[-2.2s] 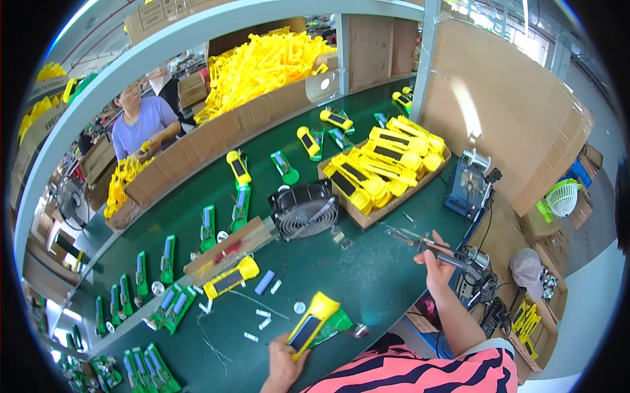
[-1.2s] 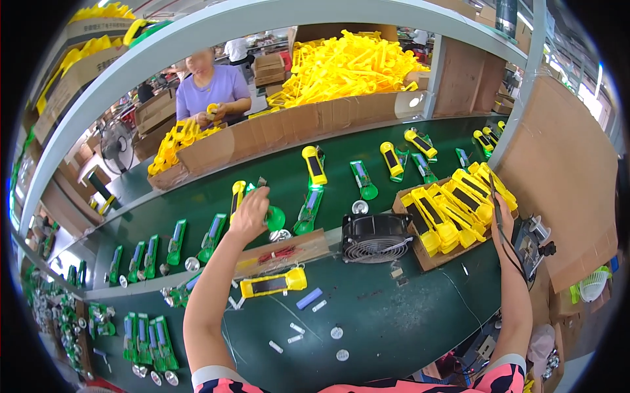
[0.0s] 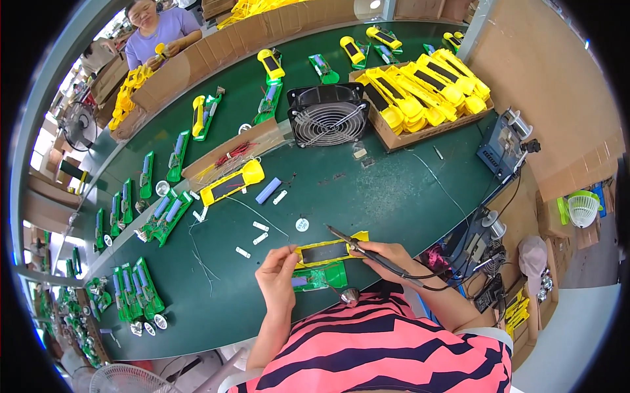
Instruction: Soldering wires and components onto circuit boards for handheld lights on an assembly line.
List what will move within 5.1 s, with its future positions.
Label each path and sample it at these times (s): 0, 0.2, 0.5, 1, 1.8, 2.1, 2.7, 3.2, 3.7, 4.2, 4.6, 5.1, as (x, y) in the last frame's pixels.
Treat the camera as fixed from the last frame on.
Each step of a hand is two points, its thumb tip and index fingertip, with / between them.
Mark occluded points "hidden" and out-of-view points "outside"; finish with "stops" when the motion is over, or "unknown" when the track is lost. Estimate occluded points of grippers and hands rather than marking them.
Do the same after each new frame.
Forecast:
soldering iron: (372, 255) (374, 259) (364, 238) (362, 241) (380, 246) (375, 243) (376, 243) (377, 252) (367, 240) (363, 242) (363, 242) (387, 251)
left hand: (296, 257)/(297, 256) (291, 257)/(294, 256) (297, 260)/(300, 259) (297, 260)/(298, 258) (294, 260)/(296, 259) (294, 259)/(296, 258) (326, 276)/(330, 260) (293, 265)/(290, 258) (298, 261)/(299, 261) stops
right hand: (364, 260)/(358, 243) (360, 263)/(361, 247) (352, 245)/(350, 239) (348, 249)/(344, 243) (367, 260)/(370, 236) (365, 260)/(363, 233) (365, 260)/(366, 230) (363, 258)/(364, 239) (352, 247)/(350, 242) (348, 250)/(345, 243) (348, 249)/(346, 243) (375, 252)/(379, 239)

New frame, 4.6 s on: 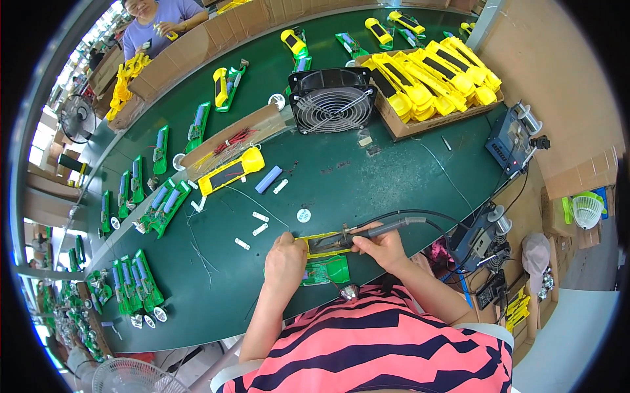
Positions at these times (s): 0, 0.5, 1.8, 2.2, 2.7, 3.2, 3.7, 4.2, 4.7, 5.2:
soldering iron: (369, 233) (393, 244) (373, 236) (386, 227) (380, 222) (391, 237) (348, 258) (359, 238) (392, 264) (389, 262)
yellow solar panel cover: (327, 244) (335, 242) (322, 243) (312, 246) (311, 246) (311, 247) (307, 246) (310, 230) (312, 226) (312, 226)
green housing with circuit board: (320, 271) (320, 271) (320, 271) (320, 271) (320, 271) (320, 271) (316, 272) (323, 254) (316, 254) (317, 253)
left hand: (301, 250)/(301, 251) (301, 250)/(301, 251) (329, 262)/(332, 254) (316, 249)/(317, 247) (314, 250)/(316, 249) (313, 251)/(315, 250) (317, 251)/(315, 249) (315, 261)/(312, 255) (317, 264)/(314, 262) (316, 266)/(313, 265)
right hand: (354, 240)/(352, 234) (381, 244)/(385, 231) (359, 250)/(361, 221) (376, 236)/(373, 229) (364, 233)/(360, 226) (377, 245)/(373, 235) (340, 286)/(338, 241) (348, 264)/(343, 225) (374, 270)/(374, 261) (371, 265)/(374, 256)

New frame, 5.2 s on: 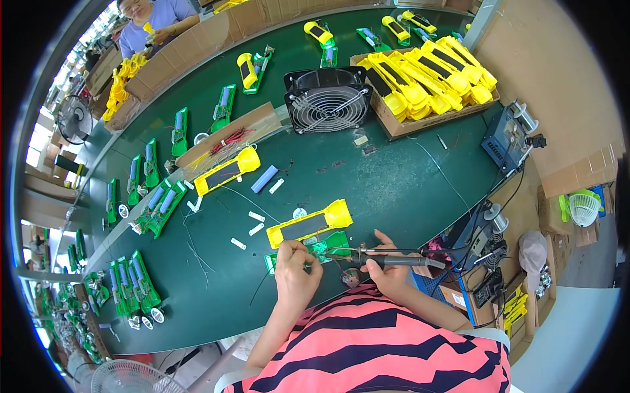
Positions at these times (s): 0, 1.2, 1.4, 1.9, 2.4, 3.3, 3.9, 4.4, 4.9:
soldering iron: (384, 259) (389, 262) (390, 262) (387, 260) (385, 258) (407, 247) (442, 224) (475, 179) (460, 114)
yellow solar panel cover: (308, 225) (308, 225) (308, 225) (308, 225) (308, 225) (308, 225) (308, 248) (220, 72) (231, 77)
green housing with circuit board: (313, 252) (313, 250) (308, 253) (308, 253) (308, 253) (312, 253) (324, 257) (235, 78) (244, 78)
green housing with circuit board: (223, 108) (223, 108) (223, 108) (223, 108) (223, 108) (223, 108) (223, 108) (213, 114) (210, 117)
left hand: (313, 263)/(310, 263) (312, 262)/(305, 262) (281, 281)/(272, 291) (312, 272)/(316, 262) (312, 271)/(319, 262) (306, 265)/(311, 252) (291, 282)/(284, 269) (222, 105)/(204, 97) (217, 104)/(202, 101)
right hand: (366, 262)/(369, 253) (376, 264)/(378, 255) (374, 264)/(376, 256) (374, 261)/(375, 253) (370, 261)/(372, 254) (391, 249)/(394, 239) (431, 221)/(435, 210) (462, 172)/(468, 163) (458, 117)/(458, 97)

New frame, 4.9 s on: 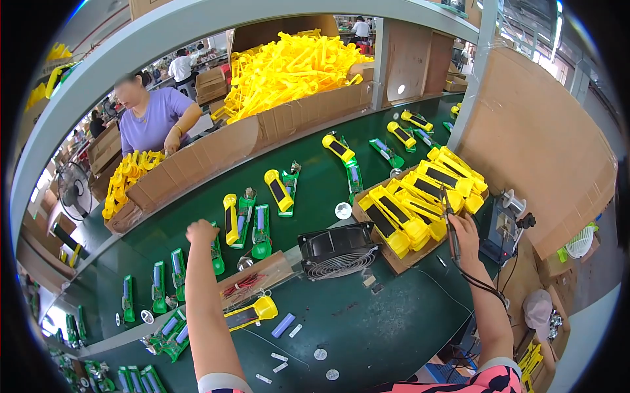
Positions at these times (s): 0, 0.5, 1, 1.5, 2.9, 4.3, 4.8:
soldering iron: (452, 231) (472, 250) (386, 355) (386, 367) (377, 363) (388, 362) (393, 354)
yellow solar panel cover: (429, 201) (436, 233) (351, 345) (347, 370) (338, 374) (337, 373) (322, 376)
green housing with circuit board: (215, 251) (187, 286) outside stops
left hand: (217, 231)/(202, 225) (175, 262)/(159, 253) outside (327, 379)/(329, 376) (307, 383)/(310, 381) (342, 386)/(344, 383) (328, 379)/(329, 377)
right hand: (450, 232)/(449, 217) (459, 252)/(465, 233) (386, 357)/(378, 345) (380, 368)/(370, 359) (366, 372)/(364, 366) (373, 373)/(368, 357) (381, 365)/(378, 358)

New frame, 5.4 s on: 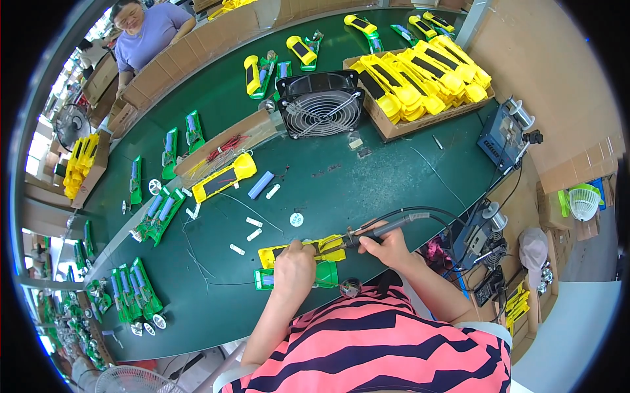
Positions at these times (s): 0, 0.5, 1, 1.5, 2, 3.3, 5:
soldering iron: (372, 233) (361, 264) (343, 265) (352, 235) (382, 262) (385, 264) (382, 259)
yellow solar panel cover: (303, 253) (302, 252) (301, 251) (304, 231) stops
green housing with circuit board: (298, 277) (298, 277) (305, 278) (310, 256) stops
right hand: (360, 240)/(357, 235) (346, 275)/(348, 246) (332, 290)/(331, 247) (346, 262)/(338, 221) (369, 269)/(372, 259) (371, 267)/(374, 258) (369, 262)/(371, 253)

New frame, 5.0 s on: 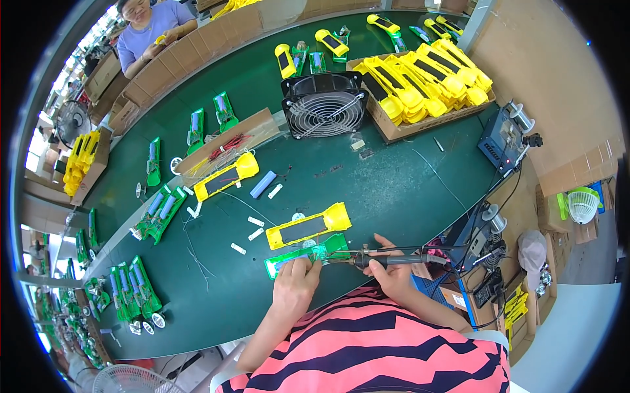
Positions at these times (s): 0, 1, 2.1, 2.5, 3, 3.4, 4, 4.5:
soldering iron: (382, 259) (435, 228) (504, 111) (511, 96) (377, 236) (374, 257) (357, 236) (356, 238)
yellow solar panel cover: (307, 227) (298, 248) (181, 114) stops
green housing with circuit board: (308, 255) (315, 253) (193, 114) stops
yellow solar panel cover: hidden hidden (467, 66) (466, 62) (335, 216) (325, 249) (317, 253) (318, 253)
green housing with circuit board: (195, 132) (195, 132) (204, 119) (294, 221) (300, 268) (311, 277) stops
right hand: (370, 262)/(371, 253) (417, 228)/(422, 216) (488, 93)/(493, 77) (491, 91)/(491, 79) (371, 234)/(369, 223) (359, 261)/(359, 244) (343, 243)/(341, 238) (342, 247)/(340, 241)

